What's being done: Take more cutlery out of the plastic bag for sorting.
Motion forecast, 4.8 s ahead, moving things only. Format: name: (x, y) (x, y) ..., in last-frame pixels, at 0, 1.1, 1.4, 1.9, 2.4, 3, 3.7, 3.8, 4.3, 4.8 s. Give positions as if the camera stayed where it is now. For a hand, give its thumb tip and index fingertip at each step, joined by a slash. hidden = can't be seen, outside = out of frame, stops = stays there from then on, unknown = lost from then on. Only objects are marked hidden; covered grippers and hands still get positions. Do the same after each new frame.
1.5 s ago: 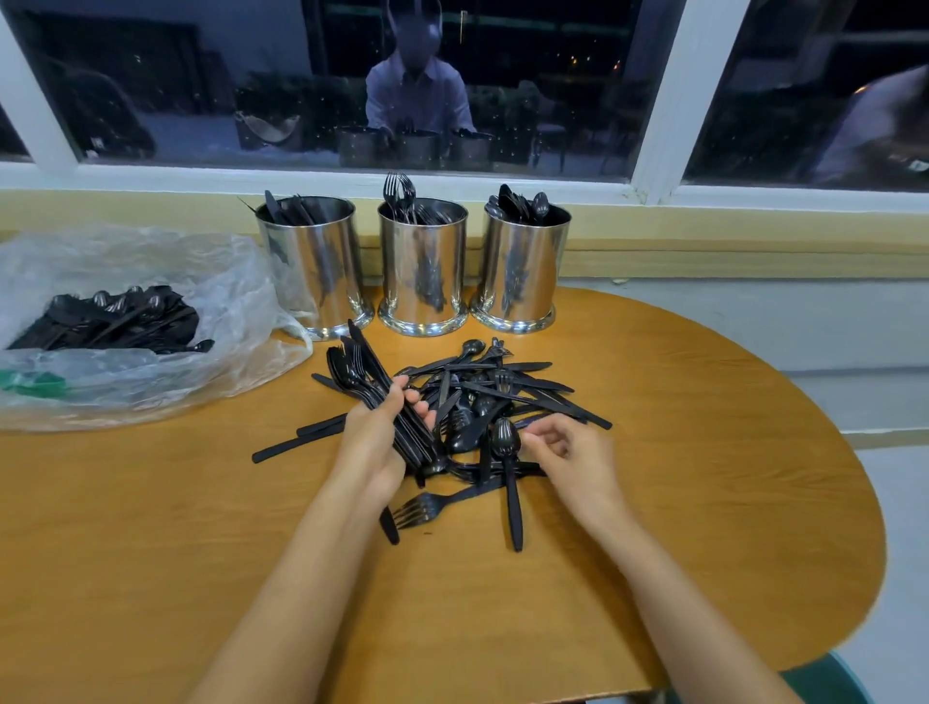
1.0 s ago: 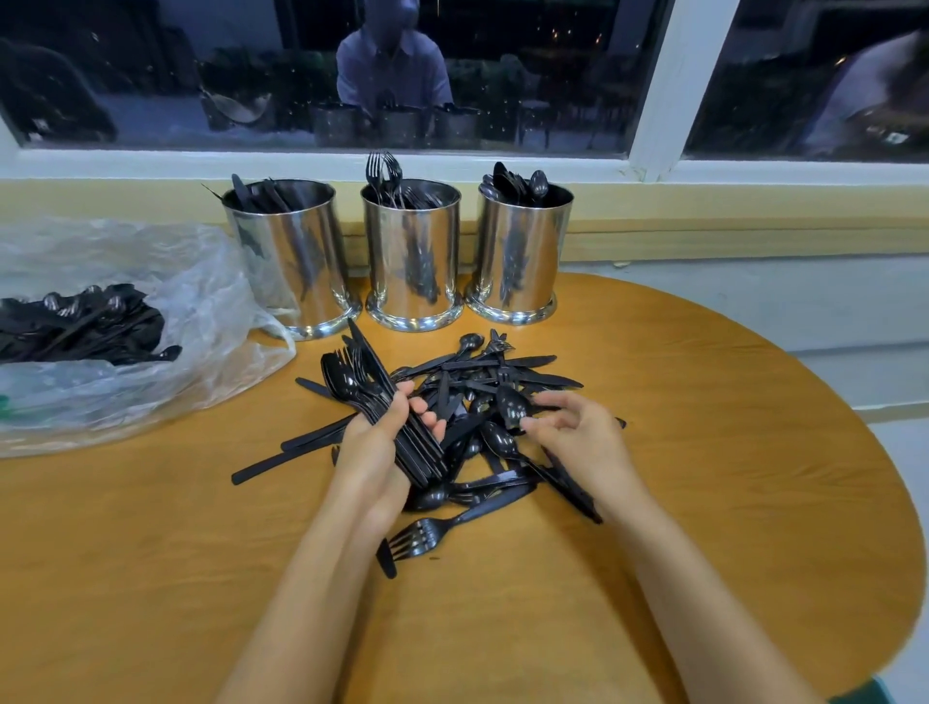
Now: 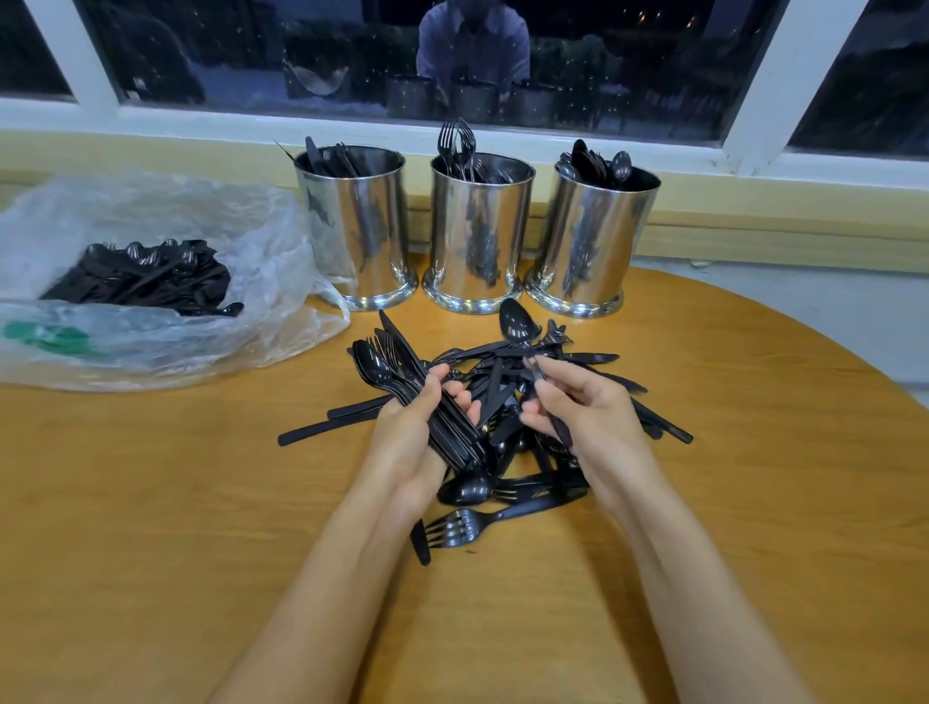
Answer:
bunch of black plastic cutlery: (415, 395) (416, 390) (461, 401) (475, 431) (457, 399) (428, 386) (435, 384) (435, 385) stops
black plastic knife: hidden (384, 383) (438, 391) (444, 390) (524, 338) (442, 360) hidden hidden hidden hidden
black plastic knife: hidden hidden hidden hidden hidden (568, 391) (570, 382) (595, 351) (588, 368) (518, 375)
left hand: (442, 377)/(459, 366) (452, 370)/(456, 360) (495, 400)/(505, 384) (516, 414)/(522, 410) (484, 387)/(508, 379) (453, 364)/(473, 356) (458, 371)/(478, 359) (457, 370)/(479, 360) (465, 373)/(477, 369) (470, 371)/(486, 366)
right hand: (535, 384)/(525, 360) (450, 416)/(451, 408) (492, 338)/(479, 326) (396, 360)/(409, 348) (515, 248)/(519, 248) (590, 391)/(586, 381) (583, 393)/(575, 370) (602, 370)/(598, 326) (622, 346)/(589, 349) (527, 386)/(530, 374)

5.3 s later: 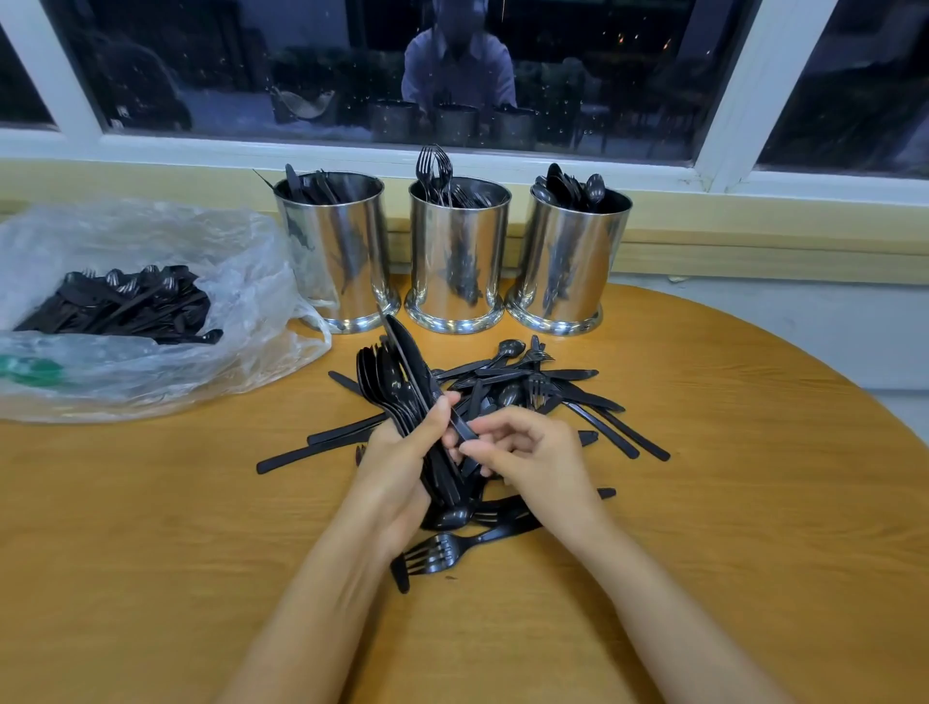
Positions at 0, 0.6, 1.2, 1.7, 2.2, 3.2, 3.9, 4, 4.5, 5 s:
bunch of black plastic cutlery: (414, 414) (395, 413) (400, 418) (402, 418) (403, 419) (410, 419) (467, 443) (455, 436) (411, 418) (412, 422)
black plastic knife: (624, 428) (616, 420) (609, 340) (416, 396) (418, 406) (425, 404) (499, 440) hidden hidden hidden
black plastic knife: (581, 396) (581, 396) (581, 396) (581, 396) (572, 408) (609, 322) (534, 419) (499, 424) hidden hidden
black plastic knife: (592, 421) (592, 421) (592, 421) (592, 421) (592, 421) (592, 421) (592, 421) (592, 421) (570, 407) (520, 348)
left hand: (444, 394)/(458, 396) (417, 391)/(432, 395) (429, 395)/(442, 393) (430, 395)/(441, 380) (427, 394)/(439, 385) (436, 395)/(446, 392) (514, 457)/(530, 445) (499, 443)/(518, 415) (448, 412)/(449, 392) (437, 400)/(448, 399)
right hand: (463, 444)/(465, 432) (637, 426)/(627, 406) (612, 384)/(611, 370) (463, 447)/(470, 449) (574, 404)/(578, 378) (655, 350)/(655, 341) (548, 394)/(560, 345) (569, 384)/(578, 349) (609, 426)/(602, 401) (538, 413)/(536, 404)

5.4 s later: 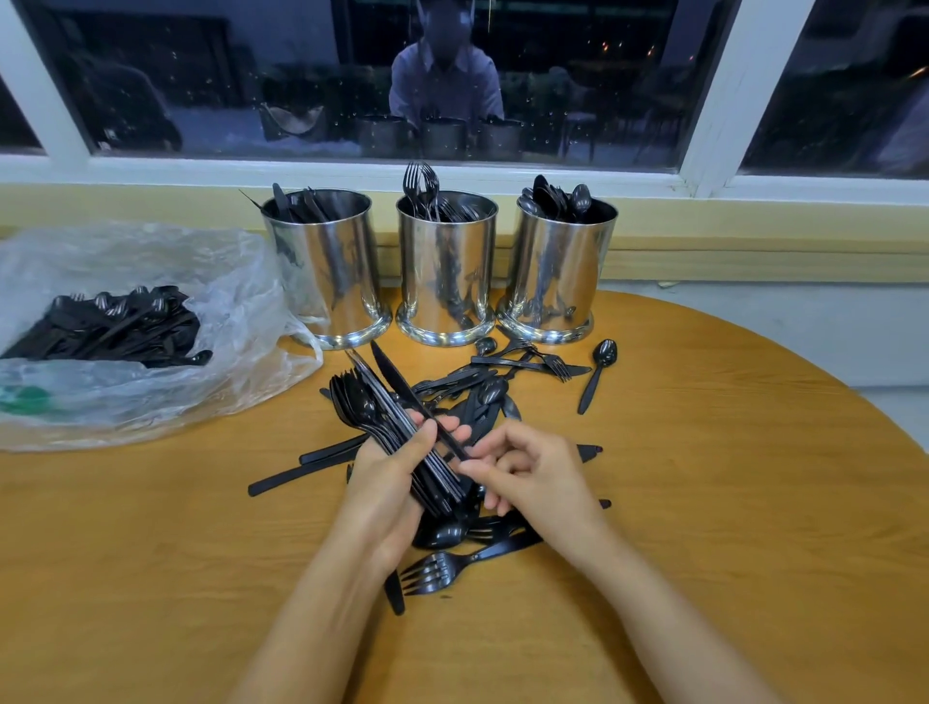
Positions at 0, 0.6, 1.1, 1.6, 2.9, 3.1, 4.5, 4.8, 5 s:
bunch of black plastic cutlery: (402, 435) (393, 439) (393, 439) (390, 436) (373, 436) (374, 436) (359, 432) stops
black plastic spoon: (597, 375) (595, 375) (584, 361) (384, 393) (319, 433) (322, 434) hidden hidden hidden
black plastic fork: (540, 356) (540, 356) (540, 356) (540, 356) (525, 347) (539, 337) (363, 402) stops
left hand: (434, 423)/(439, 417) (413, 406)/(425, 398) (413, 407)/(426, 400) (399, 397)/(430, 408) (399, 395)/(405, 409) (400, 396)/(401, 408) (390, 400)/(392, 396) (388, 393)/(388, 413) (390, 395)/(390, 418)
right hand: (461, 464)/(470, 462) (590, 383)/(608, 364) (600, 384)/(601, 387) (450, 433)/(449, 424) (539, 351)/(549, 355) (553, 334)/(556, 337) (491, 319)/(493, 329) (505, 344)/(503, 346) (475, 340)/(468, 336)

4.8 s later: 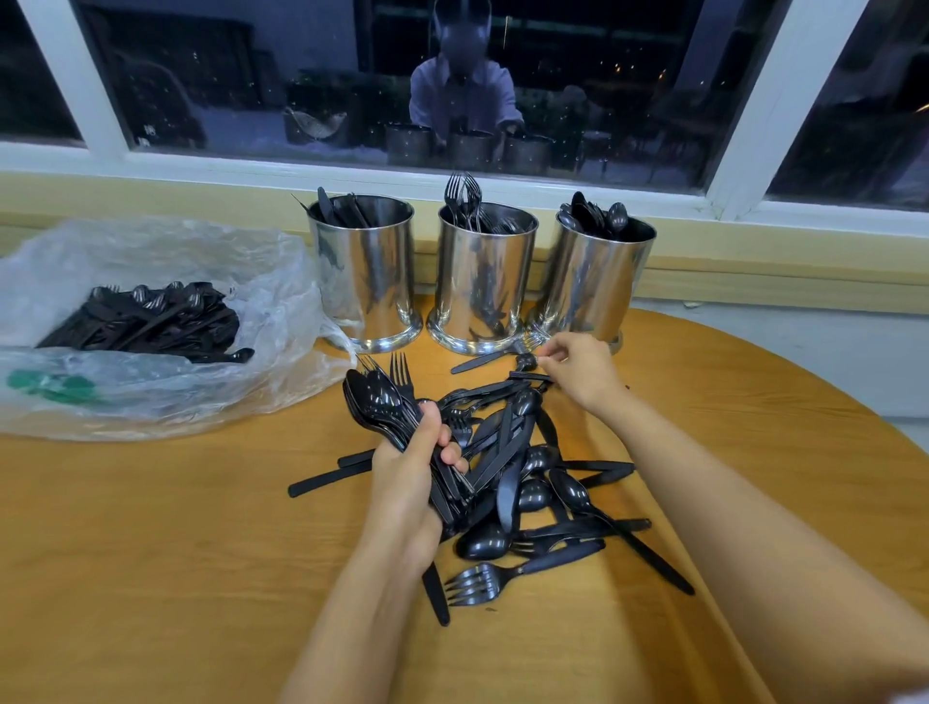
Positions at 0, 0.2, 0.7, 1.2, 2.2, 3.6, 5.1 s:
bunch of black plastic cutlery: (409, 435) (411, 436) (414, 440) (425, 454) (412, 444) (292, 324) (387, 359)
black plastic fork: (496, 356) (489, 357) (494, 306) (452, 401) (446, 410) (310, 307) hidden
bunch of black plastic knives: hidden hidden hidden hidden (473, 377) (406, 136) (352, 205)
left hand: (436, 400)/(435, 420) (438, 402)/(436, 425) (442, 401)/(441, 436) (464, 400)/(470, 437) (499, 457)/(509, 437) (331, 304)/(342, 314) (431, 336)/(447, 353)
right hand: (541, 357)/(539, 359) (509, 351)/(501, 347) (495, 305)/(486, 297) (487, 435)/(493, 425) (437, 316)/(434, 346) (431, 58)/(431, 74) (531, 225)/(534, 224)

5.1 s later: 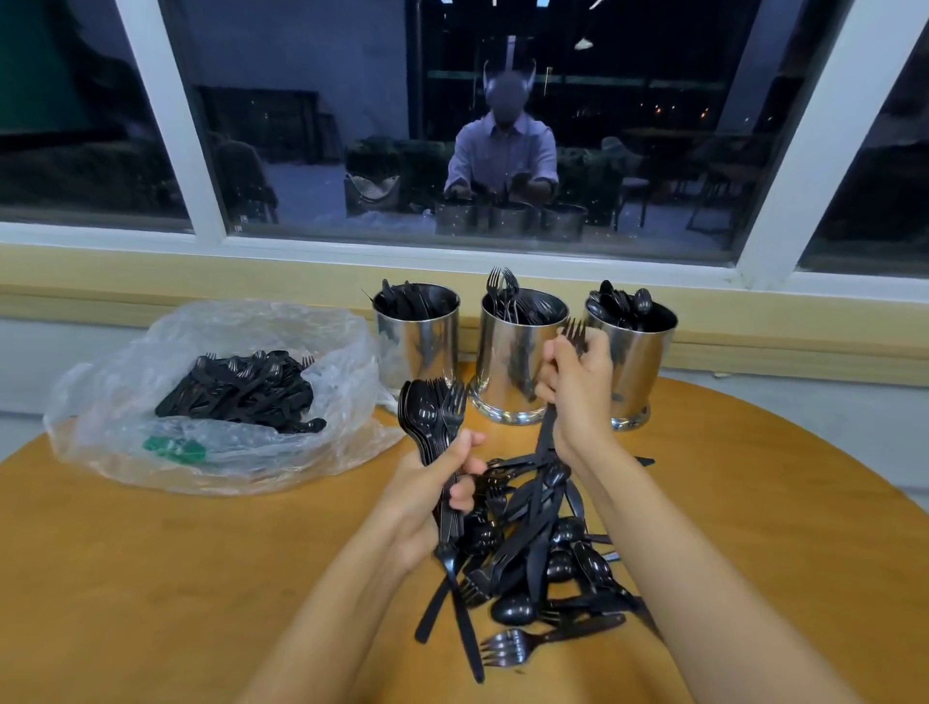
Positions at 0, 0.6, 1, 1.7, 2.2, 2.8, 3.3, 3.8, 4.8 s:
bunch of black plastic cutlery: (438, 450) (443, 443) (429, 444) (452, 396) (449, 398) (432, 396) (451, 401) (447, 397) (500, 430)
bunch of black plastic forks: (560, 385) (487, 437) (545, 379) (531, 299) (516, 308) (507, 288) (504, 298) (515, 301) (521, 308)
left hand: (474, 434)/(486, 444) (474, 424)/(497, 430) (450, 424)/(476, 428) (470, 381)/(489, 390) (467, 384)/(485, 392) (452, 384)/(471, 391) (468, 386)/(486, 394) (464, 383)/(483, 391) (553, 431)/(555, 456)
right hand: (558, 338)/(559, 341) (471, 390)/(474, 403) (557, 336)/(540, 353) (527, 264)/(520, 275) (508, 315)/(536, 322) (498, 268)/(503, 267) (489, 306)/(498, 287) (512, 286)/(521, 282) (502, 387)/(500, 369)

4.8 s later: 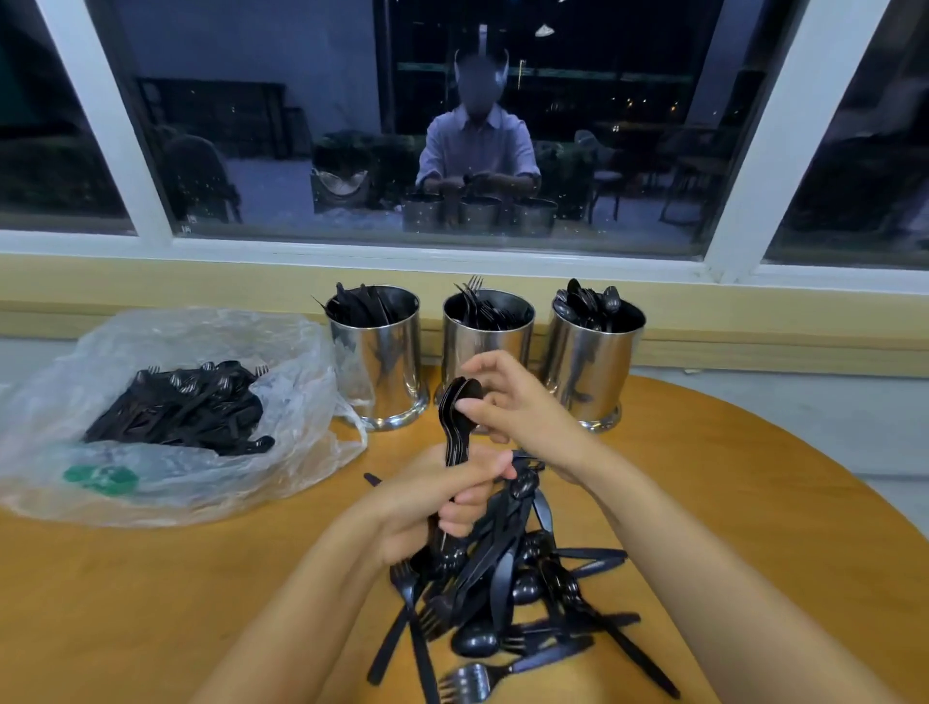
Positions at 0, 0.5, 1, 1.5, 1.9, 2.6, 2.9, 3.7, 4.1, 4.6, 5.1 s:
bunch of black plastic cutlery: (454, 450) (640, 278) (601, 312) hidden hidden hidden hidden hidden hidden hidden hidden
black plastic knife: (564, 462) (564, 462) (564, 462) (553, 459) (595, 412) (555, 486) (521, 511) (403, 527) (379, 532) (431, 547) (429, 583)
black plastic spoon: hidden hidden hidden (493, 469) (488, 441) (425, 479) (405, 533) (369, 520) (351, 518) (408, 511) (391, 570)
black plastic fork: hidden hidden hidden hidden hidden (466, 468) (466, 468) (466, 468) (456, 450) (413, 510) (402, 584)
left hand: (511, 449)/(514, 476) (504, 435)/(492, 423) (482, 460)/(486, 455) (486, 460)/(492, 453) (495, 448)/(500, 434) (420, 528)/(430, 506) (434, 556)/(439, 552) (397, 509)/(428, 505) (378, 515)/(406, 506) (443, 521)/(465, 532) (486, 599)/(506, 606)
right hand: (458, 401)/(457, 380) (677, 244)/(666, 241) (612, 302)/(613, 276) (564, 466)/(556, 444) (588, 409)/(581, 409) (588, 498)/(559, 495) (531, 559)/(526, 540) (435, 531)/(434, 528) (459, 447)/(452, 446) (405, 472)/(415, 465) (369, 527)/(355, 529)

